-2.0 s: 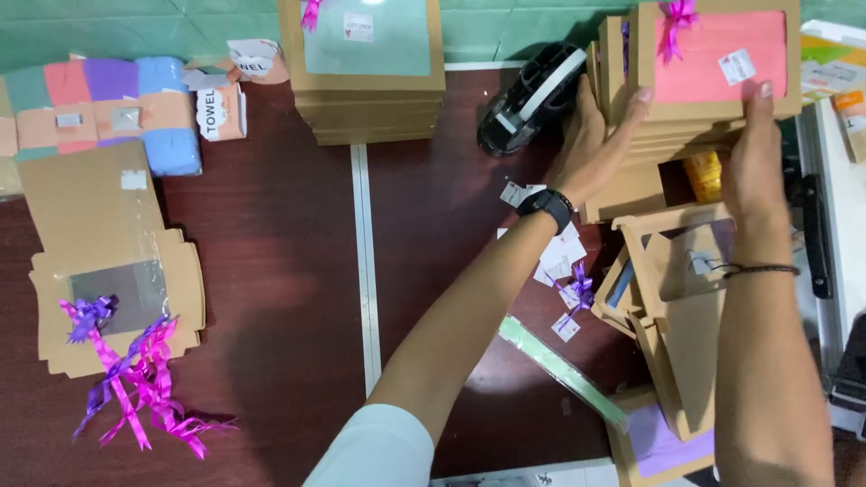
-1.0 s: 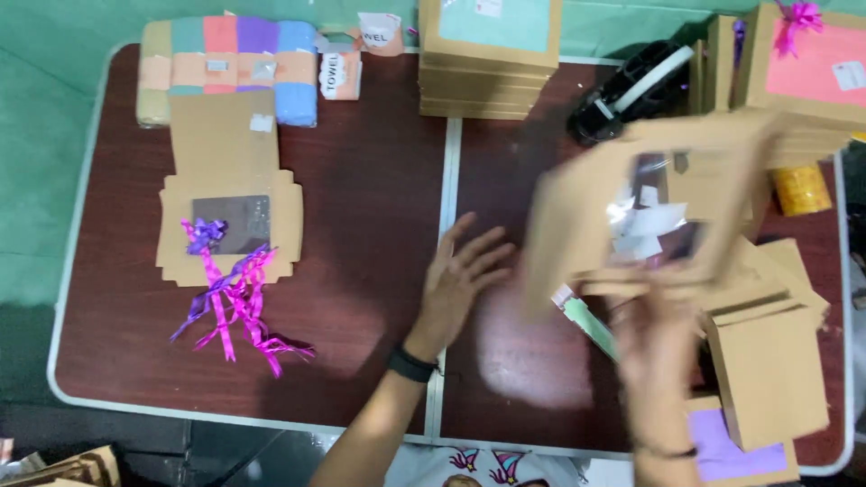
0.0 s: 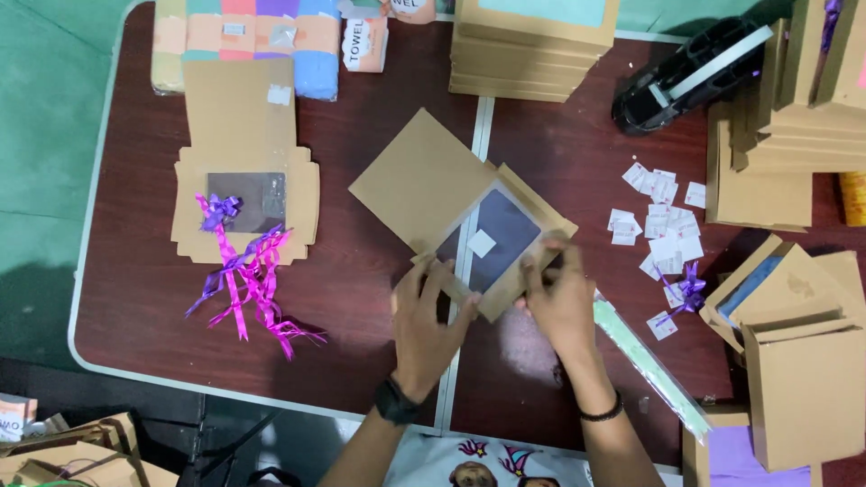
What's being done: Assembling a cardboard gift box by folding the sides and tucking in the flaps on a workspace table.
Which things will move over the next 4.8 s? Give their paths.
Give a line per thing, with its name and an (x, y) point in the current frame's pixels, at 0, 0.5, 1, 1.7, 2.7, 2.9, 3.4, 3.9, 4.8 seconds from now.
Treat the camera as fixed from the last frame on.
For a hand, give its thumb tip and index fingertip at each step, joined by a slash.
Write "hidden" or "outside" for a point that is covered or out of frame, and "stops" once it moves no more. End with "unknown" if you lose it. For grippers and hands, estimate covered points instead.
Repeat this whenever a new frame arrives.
brown cardboard gift box with clear window: (460, 210) (470, 219) (482, 221) (494, 229) stops
left hand: (478, 293)/(451, 262) (435, 298)/(435, 261) (461, 300)/(426, 250) (446, 319)/(444, 253) (459, 335)/(458, 238) (462, 337)/(458, 238) (520, 301)/(494, 212) (487, 251)/(449, 216) (434, 230)/(418, 219)
right hand: (518, 264)/(531, 246) (501, 294)/(513, 253) (498, 299)/(525, 251) (512, 322)/(498, 242) (505, 333)/(529, 237) (503, 330)/(527, 239) (500, 323)/(523, 241) (534, 227)/(536, 211) (549, 250)/(578, 226)

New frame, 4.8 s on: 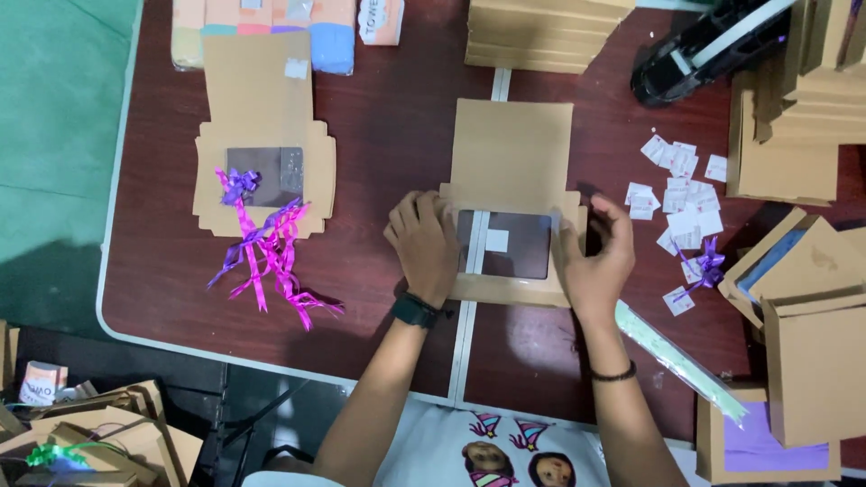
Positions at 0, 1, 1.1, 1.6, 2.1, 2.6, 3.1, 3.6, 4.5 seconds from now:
brown cardboard gift box with clear window: (510, 206) (517, 222) (514, 228) (496, 210) (564, 148) (473, 197) (475, 195) (485, 187) (480, 185)
left hand: (450, 206)/(435, 196) (425, 188)/(440, 226) (424, 190)/(440, 230) (399, 188)/(417, 228) (353, 170)/(362, 149) (472, 297)/(473, 270) (476, 277)/(473, 266) (520, 292)/(511, 268) (505, 278)/(480, 256)
right hand: (566, 225)/(596, 200) (599, 180)/(585, 221) (603, 185)/(584, 218) (584, 206)/(581, 248) (658, 222)/(662, 224) (479, 289)/(478, 272) (520, 284)/(517, 261) (528, 292)/(516, 275) (577, 239)/(568, 234)

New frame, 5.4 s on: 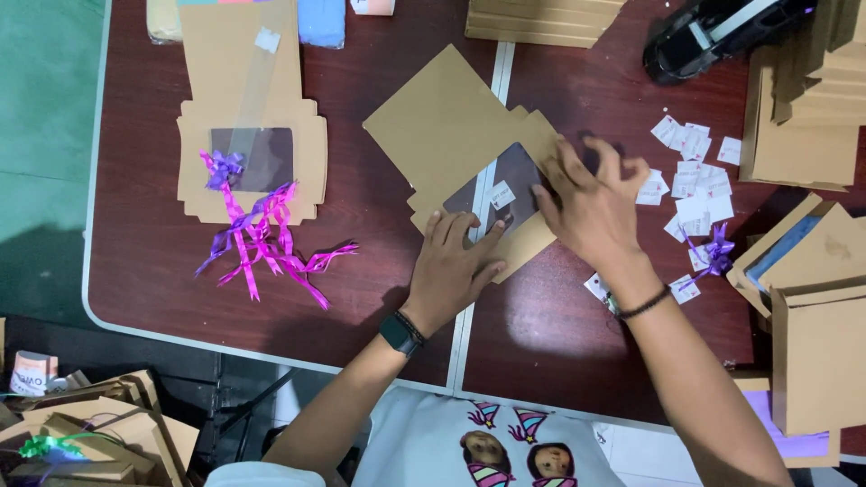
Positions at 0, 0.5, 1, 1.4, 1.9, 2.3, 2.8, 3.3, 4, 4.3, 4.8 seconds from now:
brown cardboard gift box with clear window: (476, 165) (475, 166) (480, 191) (486, 190) (487, 189) (485, 190) (487, 194) (506, 200) stops
left hand: (505, 262)/(502, 226) (504, 262)/(500, 222) (431, 205)/(419, 187) (432, 185)/(416, 174) (449, 178)/(425, 163) (502, 204)/(469, 160) (494, 283)/(496, 186) (473, 291)/(461, 204) (469, 290)/(462, 202) (468, 291)/(461, 204) (470, 234)/(439, 185)
right hand: (543, 186)/(546, 163) (514, 157)/(519, 130) (486, 191)/(501, 171) (469, 213)/(476, 185) (493, 199)/(490, 180) (513, 200)/(508, 183) (490, 274)/(488, 215) (473, 288)/(472, 214) (493, 306)/(481, 226) (484, 306)/(482, 241) (558, 238)/(601, 184)

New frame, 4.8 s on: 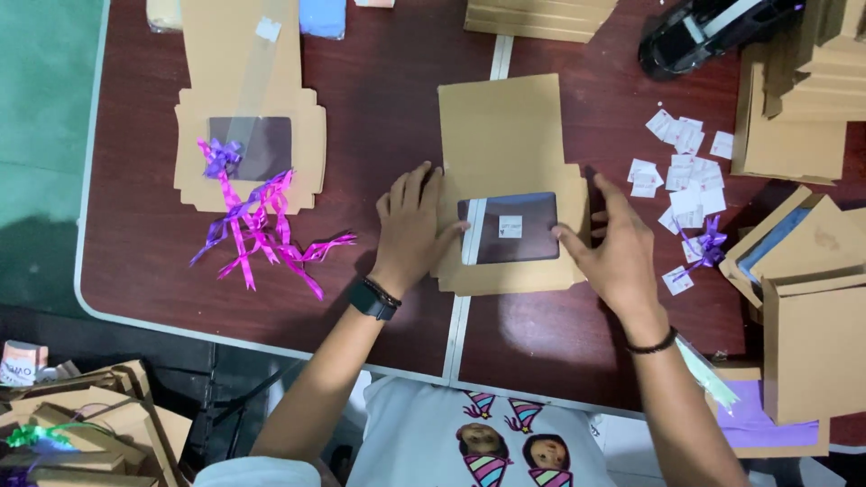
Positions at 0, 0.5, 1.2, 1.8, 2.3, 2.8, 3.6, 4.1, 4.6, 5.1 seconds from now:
brown cardboard gift box with clear window: (507, 188) (544, 202) (509, 228) (475, 183) (505, 303) (509, 343) (485, 249) (500, 167) (507, 189) (505, 189)
left hand: (470, 223)/(439, 174) (466, 210)/(429, 157) (466, 250)/(485, 215) (414, 228)/(378, 171) (481, 290)/(494, 218) (500, 257)/(525, 257) (456, 299)/(500, 306) (416, 235)/(417, 206) (450, 263)/(446, 214) (477, 299)/(485, 280)
right hand: (557, 228)/(600, 175) (606, 234)/(620, 179) (464, 276)/(470, 210) (467, 372)/(491, 265) (556, 300)/(536, 270) (553, 272)/(540, 250) (631, 351)/(654, 286) (513, 242)/(517, 233) (523, 273)/(562, 228) (512, 308)/(524, 256)

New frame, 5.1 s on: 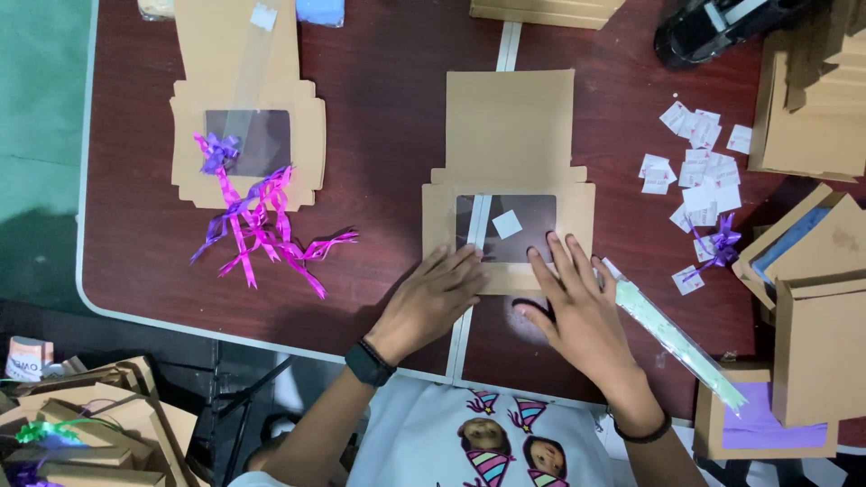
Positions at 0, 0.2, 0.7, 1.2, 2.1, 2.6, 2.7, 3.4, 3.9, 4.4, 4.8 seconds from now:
brown cardboard gift box with clear window: (509, 185) (509, 188) (504, 186) (508, 231) (501, 246) stops
left hand: (480, 299)/(488, 278) (476, 295)/(483, 273) (474, 161)/(442, 129) (444, 165)/(461, 153) (510, 207)/(516, 199) (523, 201)/(525, 202) (526, 200)/(528, 200) (545, 197)/(537, 195) (541, 198)/(534, 191) (542, 200)/(538, 195) (530, 198)/(527, 192)
right hand: (516, 308)/(528, 254) (523, 302)/(529, 263) (544, 161)/(581, 128) (593, 174)/(565, 186) (557, 197)/(552, 190) (561, 198)/(566, 168) (564, 200)/(572, 162) (562, 208)/(575, 173) (559, 202)/(572, 172) (560, 207)/(581, 168) (555, 208)/(577, 172)

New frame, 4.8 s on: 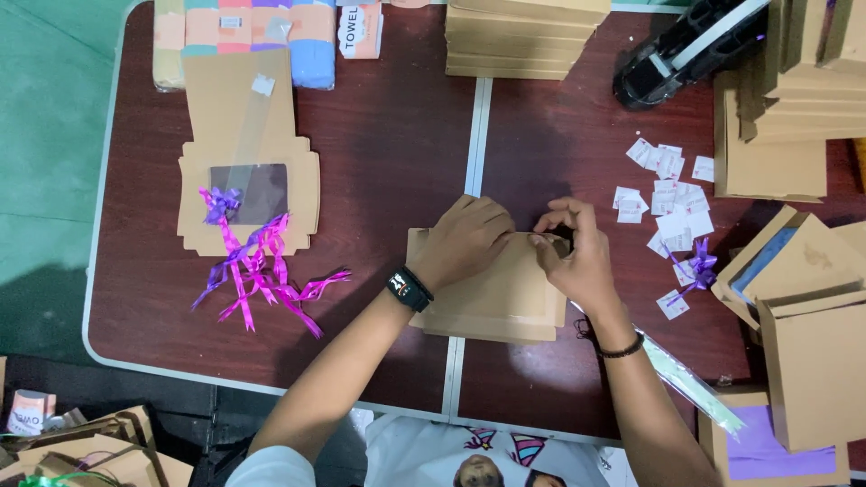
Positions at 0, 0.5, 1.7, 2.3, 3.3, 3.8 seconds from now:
brown cardboard gift box with clear window: (486, 284) (487, 280) (485, 277) (478, 276) (510, 273) (496, 282)
left hand: (512, 234)/(508, 229) (530, 231)/(527, 227) (519, 231)/(522, 225) (401, 232)/(435, 203) (445, 227)/(458, 218) (457, 239)/(461, 229)
right hand: (535, 243)/(552, 208) (549, 233)/(560, 200) (546, 228)/(541, 224) (541, 228)/(532, 218) (577, 231)/(572, 223) (554, 239)/(563, 224)

